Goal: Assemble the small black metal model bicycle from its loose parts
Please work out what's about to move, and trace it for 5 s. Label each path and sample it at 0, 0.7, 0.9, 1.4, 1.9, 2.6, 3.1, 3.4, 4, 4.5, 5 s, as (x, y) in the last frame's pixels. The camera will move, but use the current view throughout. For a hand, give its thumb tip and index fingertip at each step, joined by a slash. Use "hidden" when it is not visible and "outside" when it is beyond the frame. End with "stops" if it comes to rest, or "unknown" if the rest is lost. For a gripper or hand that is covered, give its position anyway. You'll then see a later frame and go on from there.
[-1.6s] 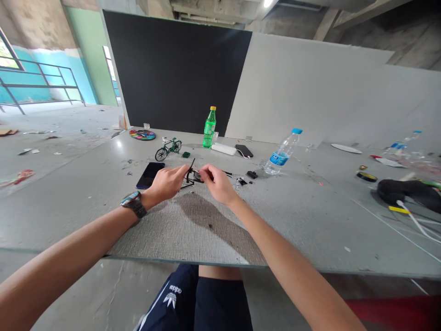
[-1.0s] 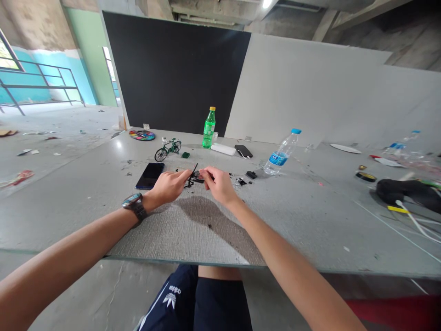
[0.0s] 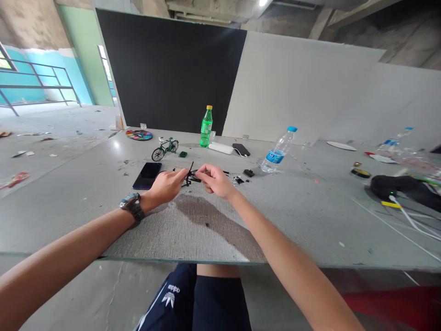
black model bicycle fork with fender: (189, 171) (191, 172) (192, 172) (193, 172) (187, 166) (182, 163) (179, 163) (179, 162) (184, 166) (184, 166) (181, 164)
left hand: (184, 177)/(185, 179) (187, 175)/(189, 175) (188, 174)/(191, 176) (191, 175)/(195, 175) (187, 168)/(188, 168) (182, 163)/(182, 165) (181, 160)/(181, 164) (179, 160)/(179, 164) (190, 169)/(187, 168) stops
right hand: (194, 172)/(199, 177) (213, 168)/(213, 170) (197, 171)/(195, 167) (195, 171)/(193, 173) (203, 173)/(199, 168) (202, 171)/(204, 168) (197, 171)/(201, 169) (197, 172)/(201, 170) (193, 173)/(198, 172) (193, 173)/(197, 171) (220, 171)/(218, 169)

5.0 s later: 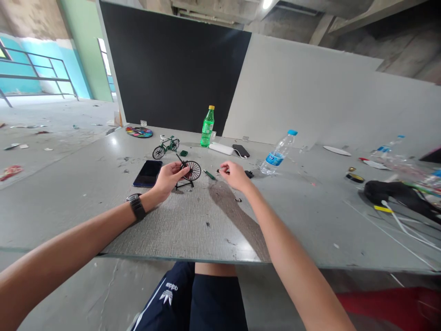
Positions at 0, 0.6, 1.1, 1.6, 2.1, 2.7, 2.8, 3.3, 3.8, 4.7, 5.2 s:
right hand: (221, 171)/(219, 169) (218, 178)/(218, 178) (237, 172)/(235, 172) (215, 174)/(217, 175) (216, 174)/(217, 177) (218, 172)/(218, 176) (216, 166)/(219, 169) (203, 171)/(203, 170) (192, 177)/(196, 176) stops

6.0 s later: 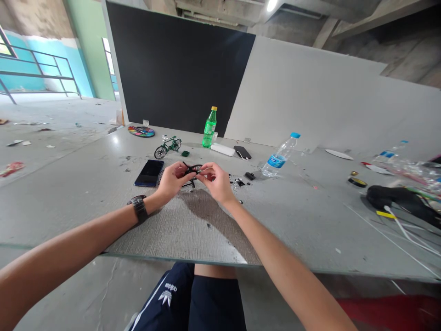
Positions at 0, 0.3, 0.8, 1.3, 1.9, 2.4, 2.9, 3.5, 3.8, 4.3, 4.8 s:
left hand: (196, 174)/(190, 171) (196, 174)/(191, 169) (196, 175)/(192, 169) (196, 174)/(191, 169) (195, 172)/(191, 168) (196, 174)/(195, 169) (197, 173)/(200, 169) (192, 170)/(193, 173) stops
right hand: (195, 175)/(202, 170) (197, 174)/(199, 165) (197, 174)/(197, 166) (197, 174)/(202, 167) (197, 173)/(203, 163) (203, 174)/(200, 173) (205, 173)/(202, 174) (212, 172)/(199, 172) (242, 166)/(237, 164) (213, 188)/(213, 186) (212, 180)/(210, 182)

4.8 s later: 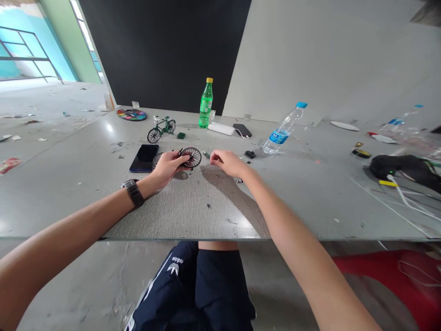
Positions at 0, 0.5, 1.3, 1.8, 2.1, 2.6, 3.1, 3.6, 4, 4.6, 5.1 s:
black spoked model wheel: (192, 157) (192, 159) (193, 160) (193, 160) (194, 159) (193, 160) (193, 160) (194, 160) (194, 160) (193, 160) (184, 150)
left hand: (190, 156)/(191, 158) (192, 158)/(192, 160) (193, 159)/(194, 158) (193, 158)/(195, 159) (195, 159)/(196, 159) (194, 158)/(195, 158) (194, 158)/(193, 158) (197, 159)/(195, 159) (195, 160)/(194, 159) (195, 160)/(193, 159) (187, 149)/(184, 150)
right hand: (211, 161)/(210, 163) (202, 150)/(200, 146) (197, 153)/(199, 152) (197, 153)/(199, 153) (198, 154)/(201, 154) (213, 141)/(210, 144) (223, 156)/(222, 157) (231, 154)/(228, 155) (246, 165)/(245, 163) (249, 163)/(248, 163) (245, 165)/(240, 159)

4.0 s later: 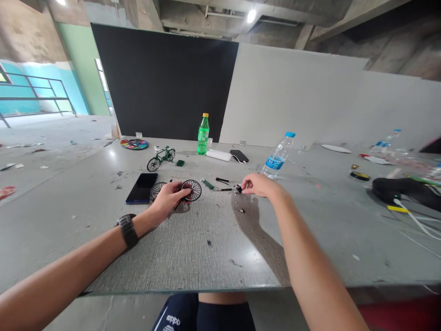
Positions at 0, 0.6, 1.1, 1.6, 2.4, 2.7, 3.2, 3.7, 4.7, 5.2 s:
black spoked model wheel: (191, 190) (190, 190) (181, 180) (166, 166) (167, 165) (163, 162) (163, 161) (164, 162) (170, 167) (170, 169)
black model bicycle fork with fender: (181, 187) (179, 187) (171, 186) (158, 173) (158, 170) (156, 171) (155, 172) (156, 172) (162, 177) (163, 180)
black model bicycle frame: hidden hidden (179, 195) (179, 195) (178, 197) (178, 197) (200, 187) (200, 185) (189, 188) (189, 188)
black spoked model wheel: (158, 190) (158, 190) (158, 190) (158, 190) (158, 190) (158, 190) (188, 183) (189, 182) (193, 174) hidden
left hand: (192, 190)/(191, 189) (192, 190)/(190, 189) (183, 179)/(181, 180) (166, 165)/(164, 166) (167, 165)/(165, 167) (164, 161)/(161, 162) (163, 161)/(161, 162) (164, 162)/(162, 163) (170, 166)/(168, 167) (171, 167)/(169, 168)
right hand: (244, 192)/(244, 190) (247, 190)/(246, 190) (244, 192)/(238, 186) (197, 194)/(193, 185) (189, 194)/(186, 193) (191, 198)/(187, 187) (201, 195)/(198, 187) (202, 191)/(197, 185) (210, 170)/(211, 174) (196, 181)/(192, 183)

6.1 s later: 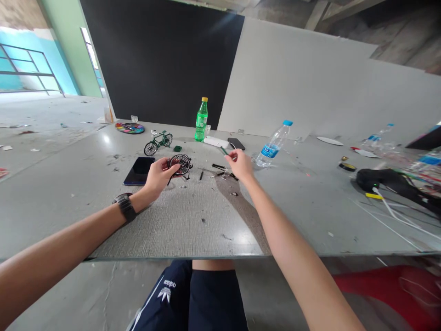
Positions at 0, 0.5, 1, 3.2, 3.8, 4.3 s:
small green stick-shaped part: (225, 152) (208, 169) (199, 172) stops
right hand: (226, 157)/(227, 157) (217, 164)/(217, 165) (240, 176)/(240, 176) unknown

